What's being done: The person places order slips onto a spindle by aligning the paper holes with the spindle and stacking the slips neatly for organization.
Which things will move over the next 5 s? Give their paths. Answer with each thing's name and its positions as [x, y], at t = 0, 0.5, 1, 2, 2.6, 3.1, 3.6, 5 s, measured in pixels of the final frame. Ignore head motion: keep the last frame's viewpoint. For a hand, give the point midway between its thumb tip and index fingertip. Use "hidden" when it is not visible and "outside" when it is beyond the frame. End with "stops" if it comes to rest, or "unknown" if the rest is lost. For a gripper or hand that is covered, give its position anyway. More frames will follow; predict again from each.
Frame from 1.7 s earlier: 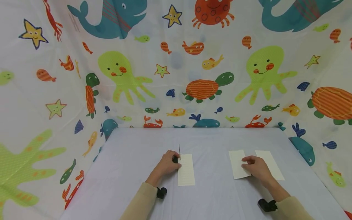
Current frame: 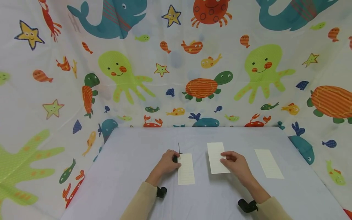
cream lined order slip: [218, 158] [213, 157] [207, 155] [196, 151] [189, 152] [186, 152] stops
left hand: [176, 162] [177, 162] [177, 162] [171, 154] [171, 142] [174, 140] stops
right hand: [218, 158] [213, 157] [207, 155] [196, 150] [190, 151] [186, 152] stops

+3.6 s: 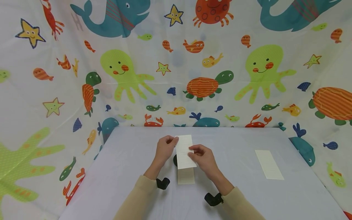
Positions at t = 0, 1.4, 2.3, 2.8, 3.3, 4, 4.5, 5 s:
cream lined order slip: [185, 152] [187, 152] [185, 150] [185, 156] [185, 163] [186, 167] stops
left hand: [175, 139] [176, 140] [176, 139] [175, 146] [175, 150] stops
right hand: [186, 151] [187, 152] [185, 151] [185, 157] [186, 164] [187, 170] stops

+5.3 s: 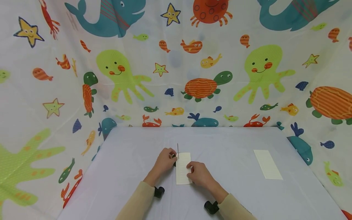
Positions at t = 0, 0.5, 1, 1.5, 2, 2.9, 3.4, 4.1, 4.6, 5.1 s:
right hand: [185, 173] [185, 174] [190, 176] [200, 176] [214, 177] [239, 171] [252, 166] [267, 163] stops

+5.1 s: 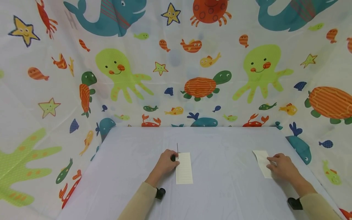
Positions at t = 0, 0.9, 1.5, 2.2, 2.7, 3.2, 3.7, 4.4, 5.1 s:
cream lined order slip: [265, 164] [262, 164] [258, 163] [249, 159] [236, 157] [225, 156] [216, 159] [206, 158] [195, 154]
right hand: [267, 163] [263, 162] [261, 159] [251, 158] [236, 157] [226, 157] [218, 157] [207, 156] [196, 153]

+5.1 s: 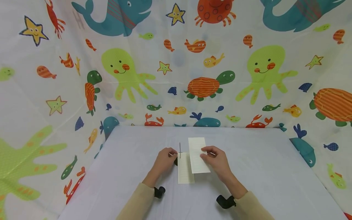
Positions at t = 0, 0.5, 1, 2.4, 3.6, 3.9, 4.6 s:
cream lined order slip: [199, 155] [193, 152] [187, 151] [186, 151] [187, 153] [187, 156] [186, 164]
left hand: [174, 155] [172, 144] [174, 137] [175, 137] [176, 142] [176, 145] [176, 150]
right hand: [199, 153] [193, 150] [187, 149] [185, 148] [186, 153] [186, 156] [186, 165]

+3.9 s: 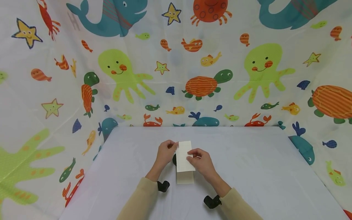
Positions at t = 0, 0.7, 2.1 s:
cream lined order slip: [185, 156] [185, 164] [185, 167]
left hand: [174, 145] [174, 150] [174, 153]
right hand: [184, 156] [185, 165] [187, 170]

